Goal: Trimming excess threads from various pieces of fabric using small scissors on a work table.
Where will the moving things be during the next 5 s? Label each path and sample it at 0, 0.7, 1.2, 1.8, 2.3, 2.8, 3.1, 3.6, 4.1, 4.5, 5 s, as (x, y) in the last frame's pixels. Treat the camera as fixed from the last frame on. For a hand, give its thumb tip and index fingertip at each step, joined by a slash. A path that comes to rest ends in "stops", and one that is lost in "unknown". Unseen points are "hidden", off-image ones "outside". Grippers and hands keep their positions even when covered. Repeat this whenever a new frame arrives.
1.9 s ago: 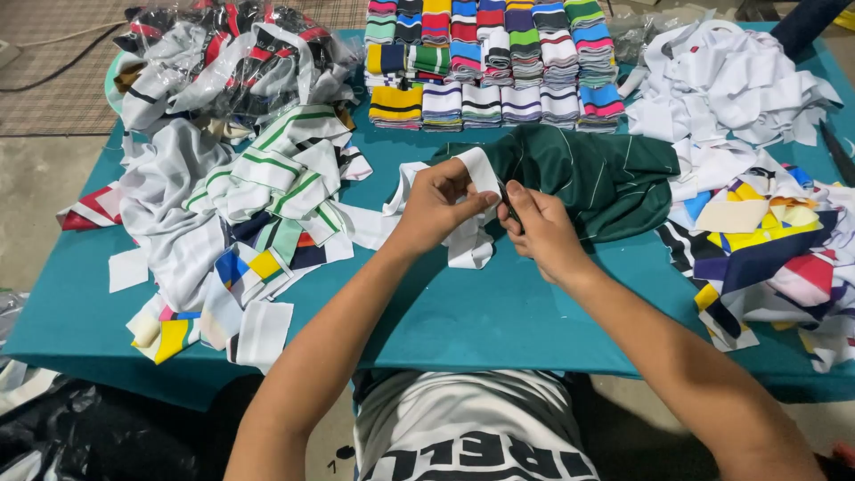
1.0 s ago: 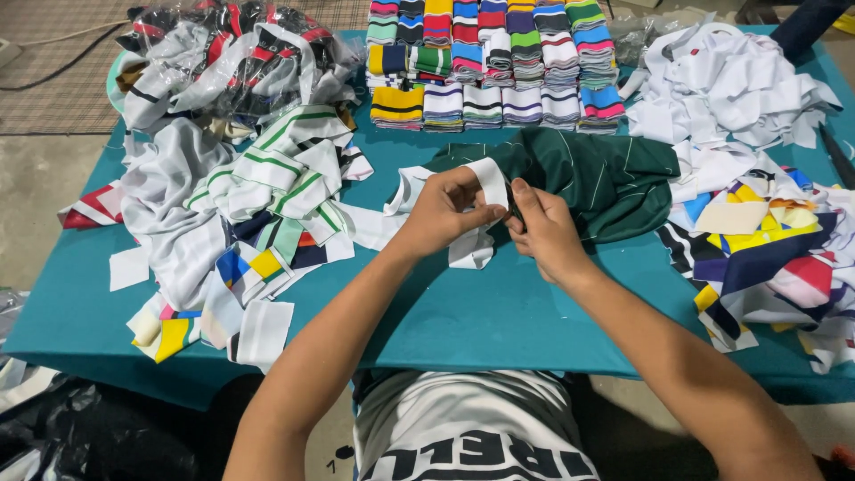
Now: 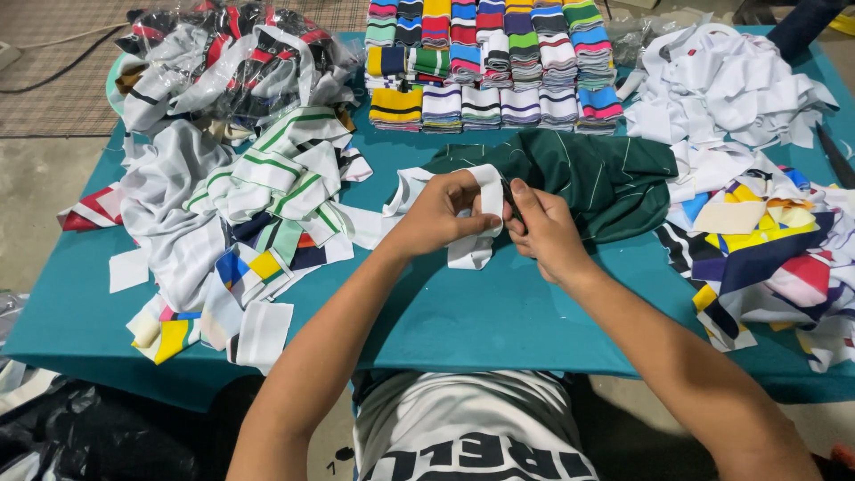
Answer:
dark green pinstriped fabric with white trim: (568, 179) (569, 179) (545, 176) (548, 174) (565, 180) stops
small red-handled thread snips: (512, 206) (513, 200) (586, 176) (606, 153) (502, 204) (497, 206) (505, 212) (507, 212) stops
left hand: (497, 224)/(504, 183) (491, 229)/(495, 203) (437, 144)/(438, 180) (453, 177)/(453, 183) (469, 175)/(471, 164) (479, 190)/(483, 167) (494, 205)/(492, 185) (499, 203)/(495, 185) (503, 207)/(496, 189) (503, 214)/(500, 193) (498, 221)/(499, 191)
right hand: (515, 178)/(504, 218) (519, 177)/(504, 215) (564, 192)/(586, 167) (583, 143)/(595, 128) (512, 186)/(488, 217) (508, 189)/(485, 222) (507, 187)/(491, 222) (509, 185)/(500, 222) (509, 184)/(498, 220) (509, 183)/(502, 221) (511, 181)/(508, 224)

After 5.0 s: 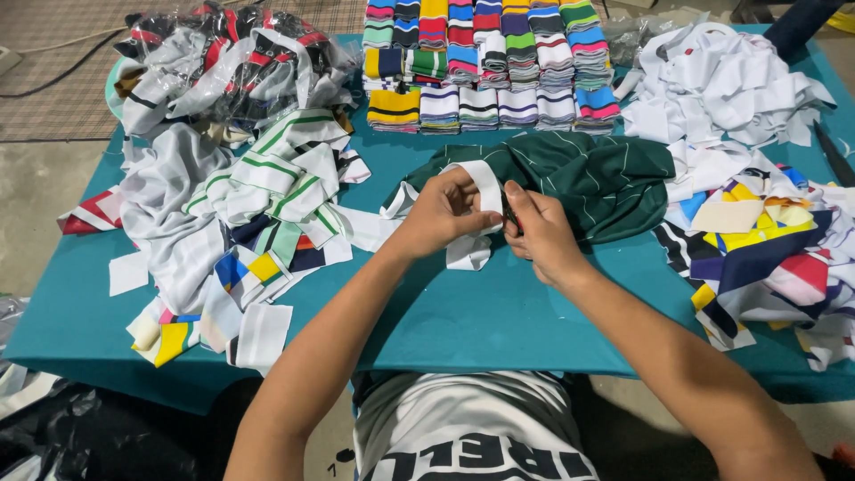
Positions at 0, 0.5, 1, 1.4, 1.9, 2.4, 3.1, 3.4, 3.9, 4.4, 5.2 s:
dark green pinstriped fabric with white trim: (568, 179) (567, 179) (565, 179) (567, 179) (568, 179) (534, 171) (534, 174) (535, 186) (538, 185) (541, 181) (556, 171)
small red-handled thread snips: (510, 212) (511, 213) (512, 213) (511, 211) (510, 210) (564, 187) (679, 130) (594, 168) (591, 178) (606, 142) (507, 206)
left hand: (496, 221)/(496, 191) (497, 224)/(501, 189) (498, 229)/(504, 182) (494, 230)/(503, 182) (492, 230)/(500, 179) (480, 208)/(481, 174) (429, 142)/(439, 144) (437, 180)/(417, 123) (449, 182)/(447, 143) (460, 176)/(453, 124) (467, 180)/(438, 109)
right hand: (508, 181)/(506, 224) (508, 182)/(511, 222) (511, 181)/(503, 218) (510, 182)/(500, 219) (510, 183)/(502, 219) (528, 179)/(547, 175) (646, 127)/(659, 105) (584, 177)/(585, 159) (574, 185)/(595, 155) (592, 143)/(615, 112) (508, 186)/(494, 217)

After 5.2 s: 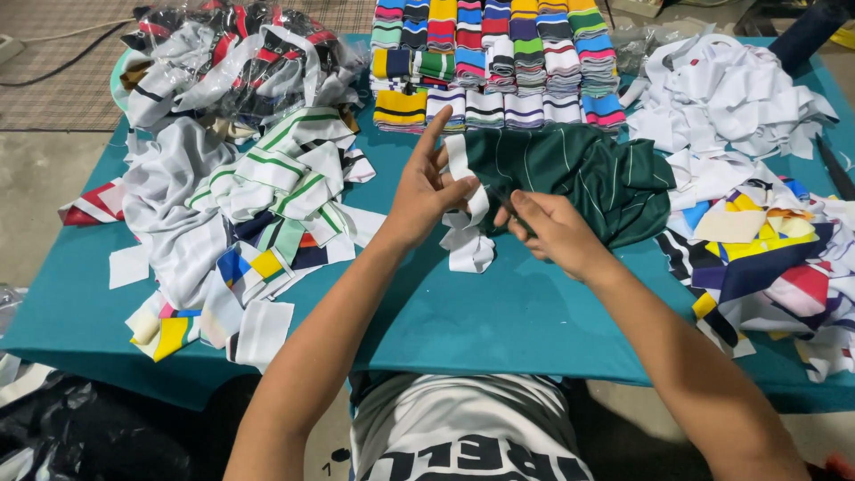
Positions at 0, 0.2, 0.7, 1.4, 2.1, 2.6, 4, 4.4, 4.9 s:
dark green pinstriped fabric with white trim: (564, 176) (561, 156) (563, 157) (561, 164) (533, 175) (554, 149) (572, 173) (573, 168) (568, 167)
small red-handled thread snips: (513, 210) (551, 197) (544, 201) (542, 201) (562, 187) (547, 180) (510, 195) (503, 184) (502, 185)
left hand: (474, 183)/(448, 111) (462, 169)/(446, 123) (438, 155)/(455, 127) (459, 170)/(426, 196) (480, 184)/(457, 194) (470, 149)/(462, 180) (478, 181)/(475, 178) (477, 184)/(476, 177) (481, 176)/(478, 178)
right hand: (515, 190)/(500, 221) (511, 205)/(533, 174) (542, 204)/(532, 187) (528, 205)/(535, 191) (538, 180)/(552, 166) (530, 177)/(534, 170) (491, 189)/(491, 189) (507, 177)/(489, 189) (507, 177)/(489, 183)

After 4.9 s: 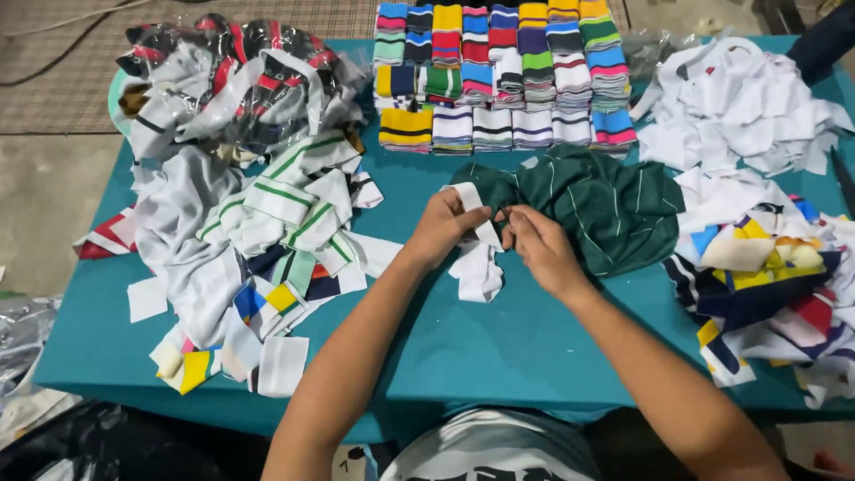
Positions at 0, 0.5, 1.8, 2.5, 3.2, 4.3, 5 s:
small red-handled thread snips: (510, 222) (511, 249) (517, 248) (518, 250) (518, 251) (521, 249) (524, 254)
left hand: (489, 212)/(486, 213) (482, 217)/(477, 212) (504, 244)/(508, 229) (502, 243)/(504, 229) (502, 245)/(504, 230) (503, 254)/(506, 238) (504, 258)/(510, 242)
right hand: (516, 215)/(497, 218) (521, 233)/(498, 255) (520, 223)/(511, 261) (520, 225)/(509, 258) (517, 233)/(508, 254) stops

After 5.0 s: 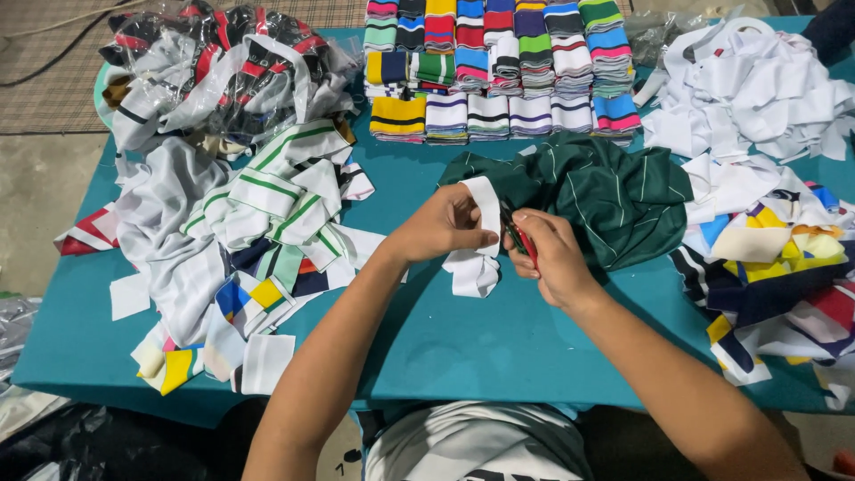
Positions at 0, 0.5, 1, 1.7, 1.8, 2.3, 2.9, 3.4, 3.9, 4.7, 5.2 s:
dark green pinstriped fabric with white trim: (578, 195) (578, 195) (580, 195) (581, 196) (579, 185) (551, 196) (544, 193) (566, 188) stops
small red-handled thread snips: (518, 237) (519, 237) (521, 238) (521, 235) (526, 214) (641, 164) (600, 187) (529, 212) (500, 230) stops
left hand: (496, 240)/(502, 223) (497, 246)/(507, 230) (499, 249)/(504, 236) (496, 247)/(500, 230) (490, 243)/(491, 227) (459, 165)/(456, 199) (480, 204)/(462, 221) (463, 187)/(461, 198) (474, 216)/(477, 191) (483, 228)/(486, 204) (485, 230)/(487, 205)
right hand: (515, 215)/(506, 233) (511, 214)/(511, 240) (509, 210)/(510, 239) (517, 213)/(506, 230) (530, 203)/(513, 213) (628, 169)/(632, 150) (588, 197)/(599, 173) (523, 207)/(512, 213) (509, 210)/(490, 251) stops

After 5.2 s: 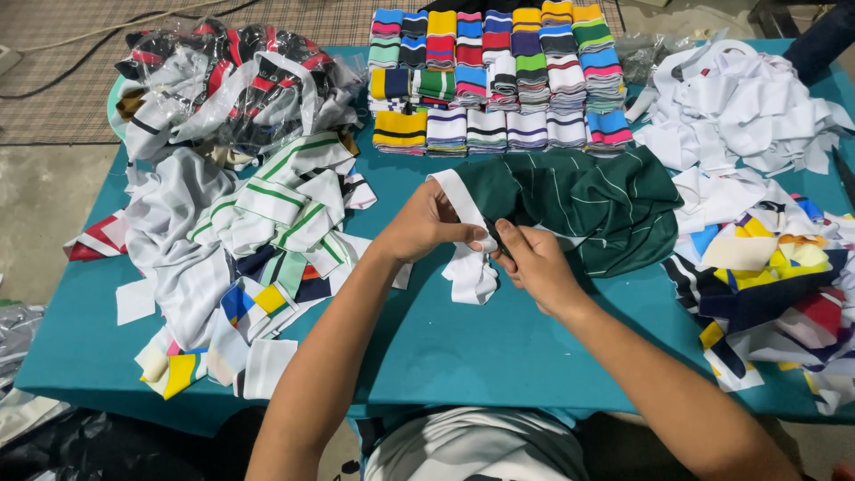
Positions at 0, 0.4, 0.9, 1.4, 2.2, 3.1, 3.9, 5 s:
dark green pinstriped fabric with white trim: (564, 203) (565, 205) (566, 204) (566, 204) (568, 205) (570, 204) (572, 204) (539, 201)
small red-handled thread snips: (498, 239) (499, 239) (500, 238) (502, 238) (502, 239) (506, 240) (508, 241) (588, 198)
left hand: (484, 238)/(486, 214) (487, 241)/(490, 215) (491, 248)/(495, 219) (490, 250)/(492, 220) (493, 255)/(494, 231) (496, 262)/(503, 234) (497, 266)/(504, 236) (470, 177)/(469, 197)
right hand: (502, 220)/(494, 258) (500, 217)/(503, 264) (500, 215)/(504, 263) (502, 215)/(507, 262) (503, 219)/(507, 256) (505, 217)/(507, 262) (507, 213)/(507, 260) (553, 199)/(586, 179)

